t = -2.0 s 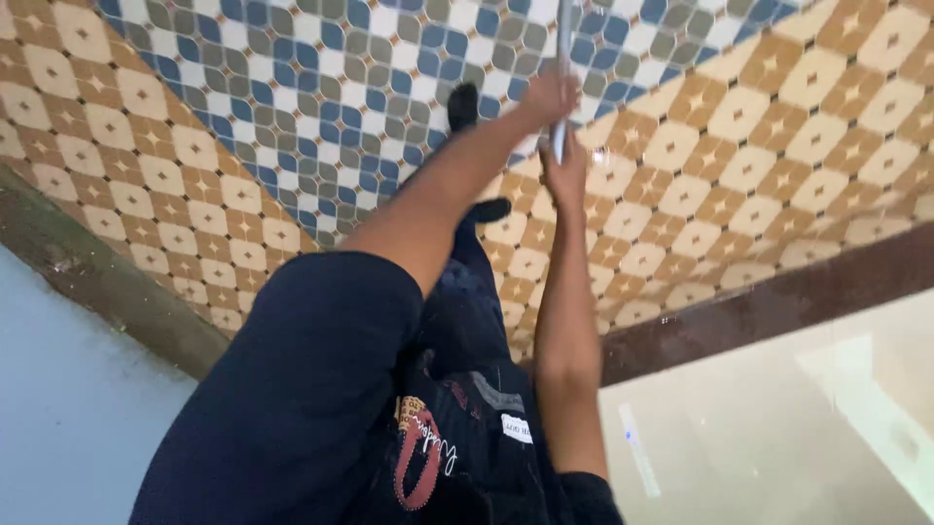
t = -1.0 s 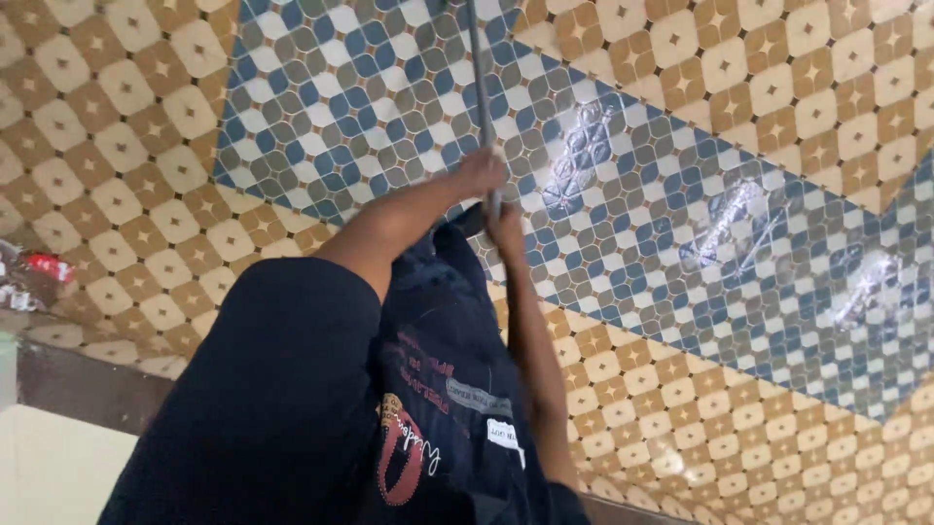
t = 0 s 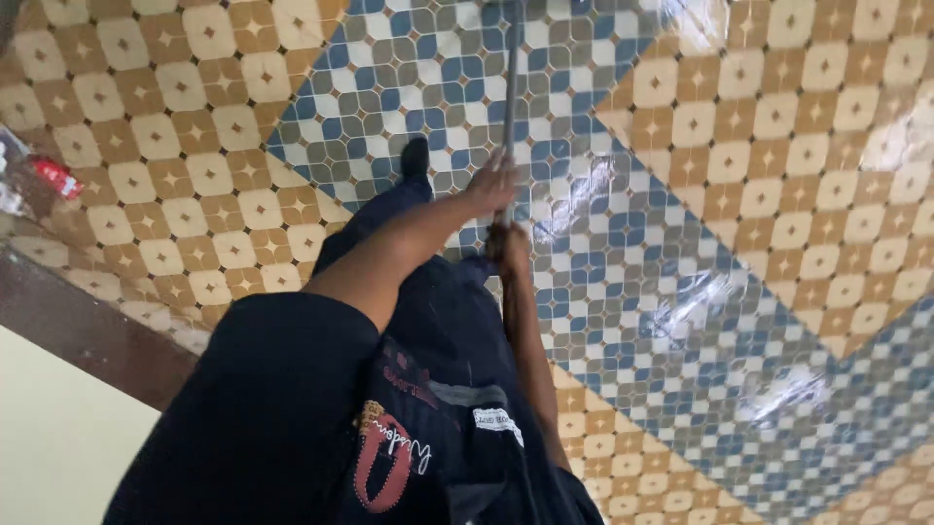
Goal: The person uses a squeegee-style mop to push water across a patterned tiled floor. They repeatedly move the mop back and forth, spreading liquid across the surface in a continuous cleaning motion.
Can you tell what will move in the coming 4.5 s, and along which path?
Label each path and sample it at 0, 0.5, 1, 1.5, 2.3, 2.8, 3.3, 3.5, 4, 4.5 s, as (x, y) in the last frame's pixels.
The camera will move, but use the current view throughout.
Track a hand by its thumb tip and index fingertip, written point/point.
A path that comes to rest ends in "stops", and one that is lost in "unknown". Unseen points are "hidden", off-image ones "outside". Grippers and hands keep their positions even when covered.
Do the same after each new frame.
floor squeegee mop with grey handle: (512, 95) (468, 59) outside outside (372, 49) (349, 11) (164, 135) (208, 117) outside outside
left hand: (511, 197)/(511, 194) (486, 175)/(487, 179) (511, 14)/(510, 18) (465, 84)/(464, 85) (259, 162)/(278, 165) (235, 104)/(254, 102) (10, 185)/(30, 193) (67, 160)/(79, 165) (175, 51)/(191, 62) (213, 6)/(221, 16)
right hand: (501, 223)/(496, 222) (462, 175)/(456, 187) (502, 15)/(492, 15) (455, 59)/(451, 65) (222, 142)/(248, 145) (206, 95)/(224, 107) outside outside/(34, 170) (135, 47)/(146, 51) outside

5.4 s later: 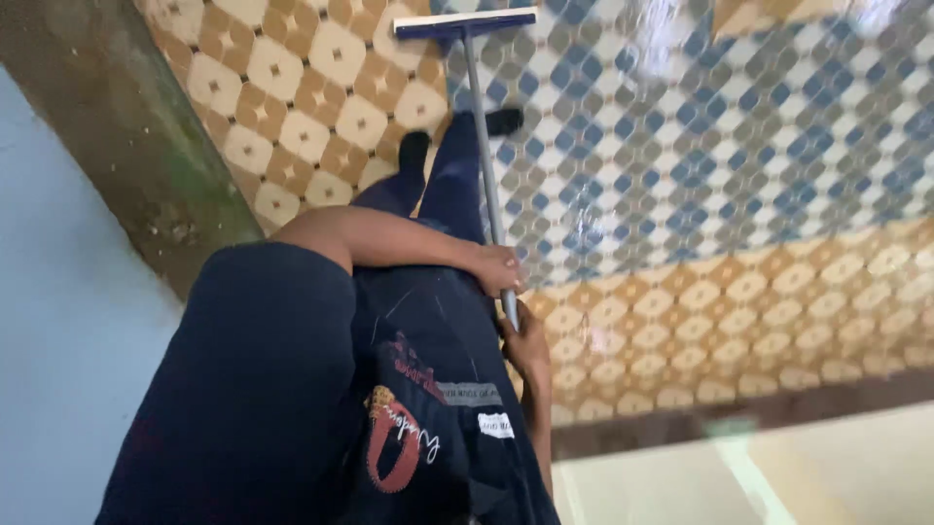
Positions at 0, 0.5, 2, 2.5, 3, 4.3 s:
floor squeegee mop with grey handle: (486, 160) outside outside outside outside outside
left hand: (496, 292)/(507, 292) (537, 100)/(552, 97) (550, 51)/(543, 49) (604, 39)/(607, 42) (566, 128)/(572, 123) (675, 18)/(682, 16)
right hand: (502, 320)/(509, 302) (558, 118)/(569, 97) (533, 66)/(540, 58) (616, 18)/outside (577, 124)/(581, 120) (723, 19)/(727, 6)

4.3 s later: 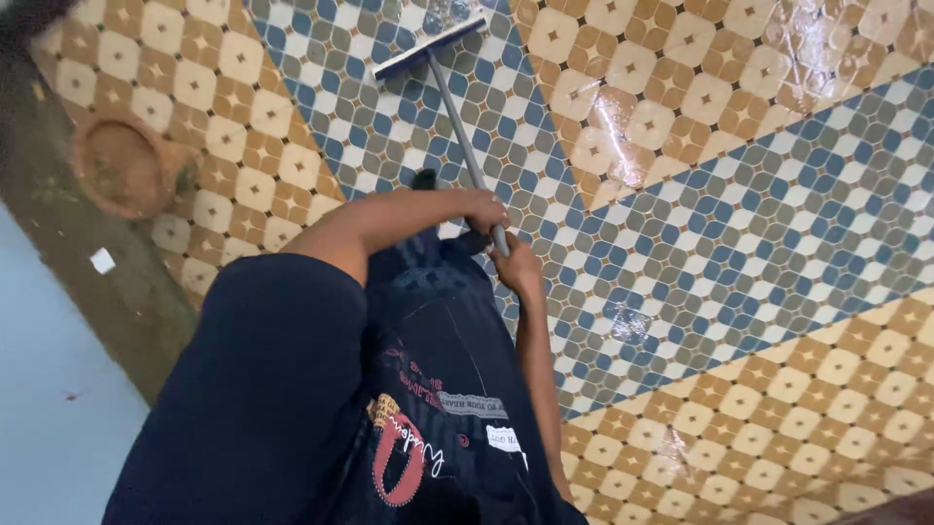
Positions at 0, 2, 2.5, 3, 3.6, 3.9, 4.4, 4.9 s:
floor squeegee mop with grey handle: (461, 139) outside outside (470, 19) outside (404, 16) outside outside
left hand: (488, 243)/(496, 239) (562, 91)/(558, 91) (620, 92)/(630, 91) (536, 103)/(539, 97) (508, 81)/(517, 73) (484, 103)/(489, 98) outside outside
right hand: (493, 256)/(503, 241) (555, 102)/(556, 90) (638, 70)/(646, 42) (542, 100)/(544, 83) (503, 63)/(510, 52) (489, 98)/(497, 85) outside outside

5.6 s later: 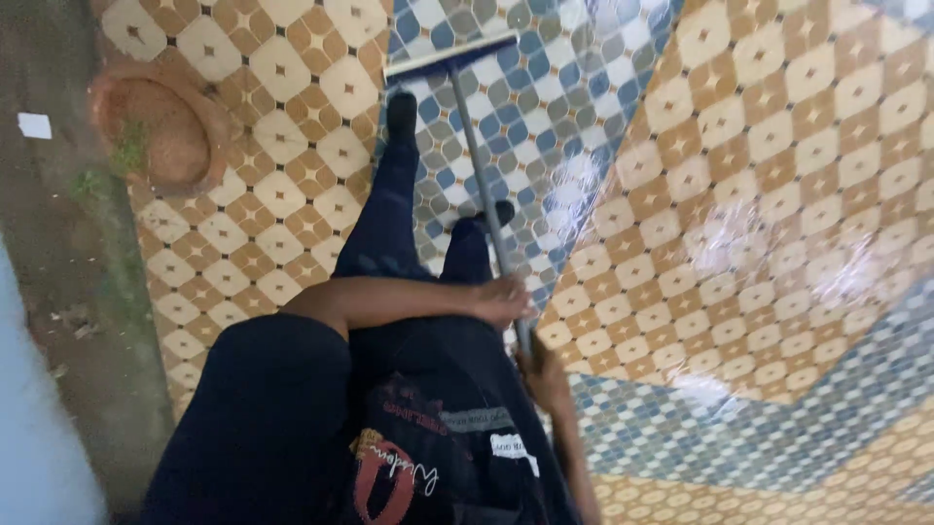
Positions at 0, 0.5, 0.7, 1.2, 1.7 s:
floor squeegee mop with grey handle: (482, 182) outside outside (481, 217) (543, 184)
left hand: (512, 315)/(521, 312) (468, 37)/(464, 37) (501, 87)/(495, 85) (439, 345)/(451, 346) (500, 267)/(507, 264)
right hand: (520, 351)/(532, 328) (452, 69)/(451, 68) (473, 122)/(487, 106) (438, 377)/(456, 363) (507, 311)/(526, 294)

